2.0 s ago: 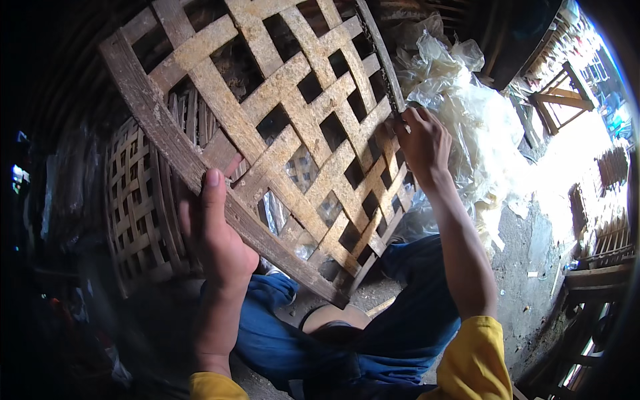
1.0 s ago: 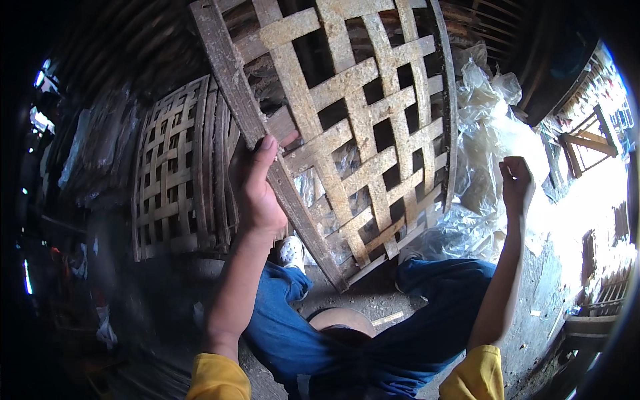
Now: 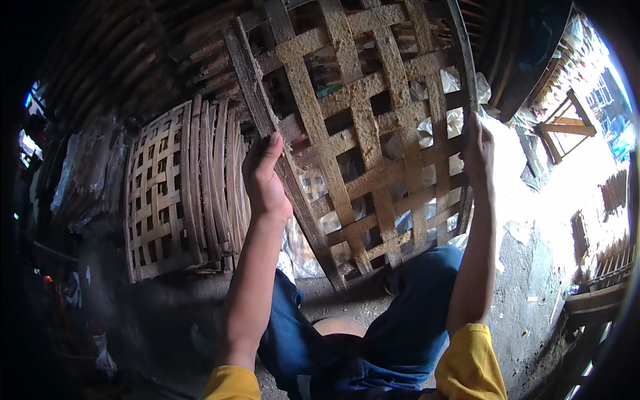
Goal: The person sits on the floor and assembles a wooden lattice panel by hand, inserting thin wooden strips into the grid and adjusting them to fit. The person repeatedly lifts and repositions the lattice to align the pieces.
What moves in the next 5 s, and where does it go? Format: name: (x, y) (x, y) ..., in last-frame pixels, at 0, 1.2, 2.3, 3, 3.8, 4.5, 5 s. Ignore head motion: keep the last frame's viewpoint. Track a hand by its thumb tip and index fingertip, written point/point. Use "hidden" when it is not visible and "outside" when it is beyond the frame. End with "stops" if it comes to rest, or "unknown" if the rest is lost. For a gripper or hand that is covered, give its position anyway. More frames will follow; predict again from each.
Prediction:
woven bamboo lattice panel: (365, 135) (403, 119) (395, 119) (380, 127) (362, 117) (367, 113) (350, 115)
left hand: (271, 141)/(276, 131) (277, 218)/(293, 220) (279, 222)/(295, 224) (283, 170)/(293, 164) (291, 153)/(302, 166) (309, 157)/(319, 167) (289, 150)/(302, 160)
right hand: (470, 117)/(457, 134) (532, 22)/(514, 23) (525, 21)/(511, 35) (513, 29)/(500, 42) (365, 152)/(381, 143) (368, 140)/(378, 141) (430, 136)/(425, 138)

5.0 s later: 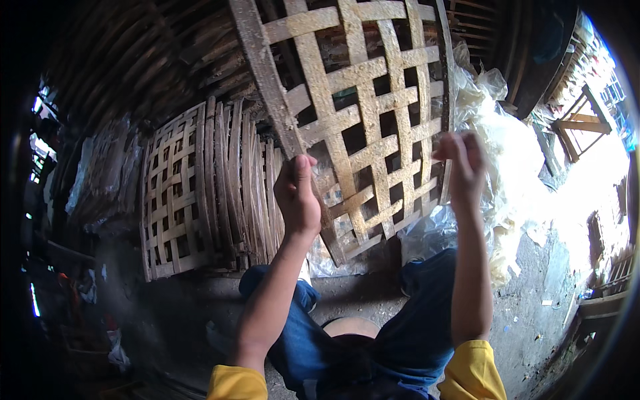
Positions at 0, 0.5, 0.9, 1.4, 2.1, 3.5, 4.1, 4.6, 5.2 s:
woven bamboo lattice panel: (363, 115) (358, 121) (390, 125) (382, 128) (385, 135) (406, 144) (414, 145) (368, 145) (399, 148)
left hand: (299, 154)/(314, 164) (271, 166)/(290, 173) (306, 175)/(320, 182) (299, 184)/(310, 193) (304, 189)/(316, 198) (328, 195)/(339, 204) (337, 206)/(345, 211) (289, 192)/(305, 202) (321, 196)/(335, 206)
right hand: (450, 136)/(445, 138) (480, 153)/(483, 149) (421, 145)/(427, 136) (404, 155)/(407, 148) (520, 166)/(518, 165) (424, 167)/(432, 158) (430, 171)/(435, 168) (465, 156)/(469, 152) (422, 166)/(425, 160)

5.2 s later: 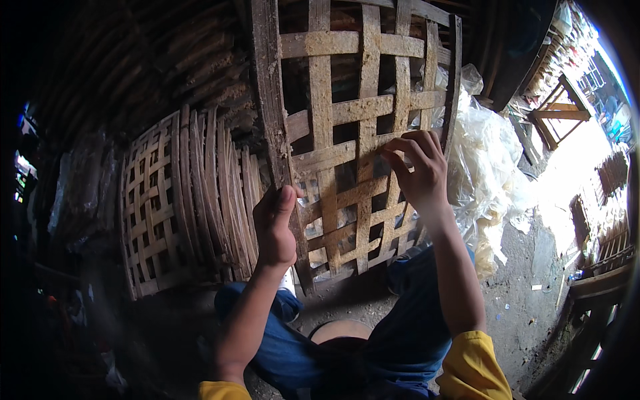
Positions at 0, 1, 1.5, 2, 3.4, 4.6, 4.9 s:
woven bamboo lattice panel: (362, 135) (364, 138) (353, 132) (359, 131) (322, 126) (324, 134) (328, 127)
left hand: (284, 189)/(300, 198) (293, 189)/(308, 198) (282, 184)/(296, 193) (296, 185)/(308, 194) (238, 180)/(255, 179) (255, 180)/(275, 186) (259, 178)/(281, 185)
right hand: (388, 153)/(391, 146) (376, 176)/(372, 170) (446, 153)/(448, 149) (363, 165)/(373, 154) (463, 146)/(463, 145) (342, 209)/(338, 205) (451, 142)/(454, 136)

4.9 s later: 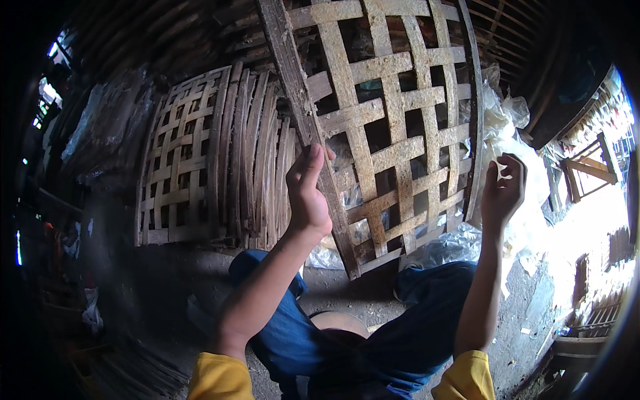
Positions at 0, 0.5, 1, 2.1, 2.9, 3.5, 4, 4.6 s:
woven bamboo lattice panel: (390, 115) (418, 125) (419, 129) (446, 142) (429, 135) (394, 120) (417, 131) (441, 155)
left hand: (310, 146)/(328, 159) (342, 157)/(356, 173) (343, 163)/(357, 176) (367, 173)/(379, 156) (354, 165)/(362, 177) (309, 145)/(324, 156) (361, 158)/(359, 175) (393, 185)/(388, 194)
right hand: (495, 164)/(499, 159) (374, 196)/(391, 203) (377, 201)/(387, 206) (386, 171)/(388, 154) (486, 157)/(484, 154) (484, 163)/(487, 162) (416, 165)/(425, 153) (412, 160)/(421, 149)

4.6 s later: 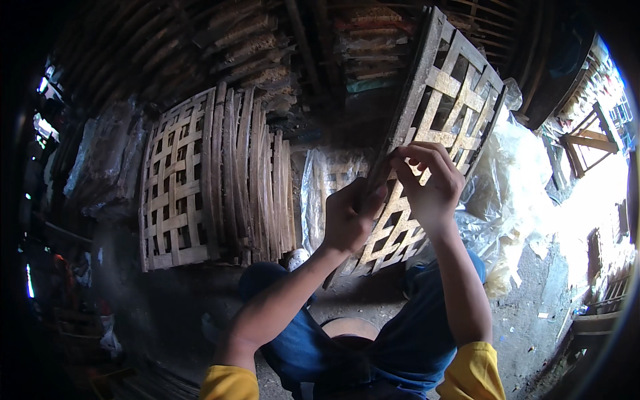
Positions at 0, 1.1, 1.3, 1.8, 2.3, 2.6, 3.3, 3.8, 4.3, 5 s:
woven bamboo lattice panel: (428, 152) (444, 163) (440, 162) (444, 164) (446, 170) (448, 173) (412, 137) (363, 125) (375, 129) (374, 133)
left hand: (381, 190)/(378, 199) (401, 189)/(392, 205) (401, 192)/(394, 198) (395, 194)/(385, 206) (405, 204)/(392, 205) (407, 205)/(395, 207) (337, 155)/(345, 165) (273, 150)/(289, 157) (285, 154)/(299, 161) (275, 154)/(292, 162)
right hand: (396, 162)/(403, 150) (463, 147)/(472, 142) (445, 153)/(459, 144) (476, 139)/(477, 133) (470, 138)/(461, 134) (472, 140)/(466, 139) (517, 149)/(512, 154) (486, 144)/(488, 135) (475, 143)/(476, 144) (473, 152)/(476, 153)

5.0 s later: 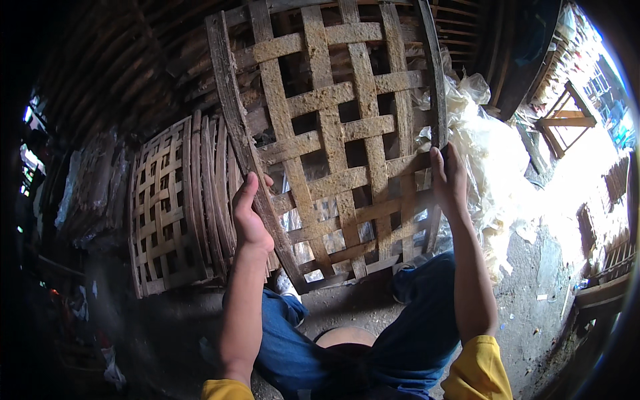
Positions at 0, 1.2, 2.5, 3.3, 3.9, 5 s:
woven bamboo lattice panel: (335, 145) (386, 149) (398, 143) (301, 135) (289, 134) (335, 138)
left hand: (246, 174)/(263, 180) (312, 198)/(320, 204) (326, 203)/(321, 216) (228, 176)/(246, 176) (220, 177)/(243, 178) (263, 178)/(284, 182)
right hand: (435, 149)/(440, 150) (425, 146)/(429, 141) (431, 152)/(431, 148) (448, 148)/(443, 152) (445, 145)/(444, 139) (324, 213)/(317, 201)

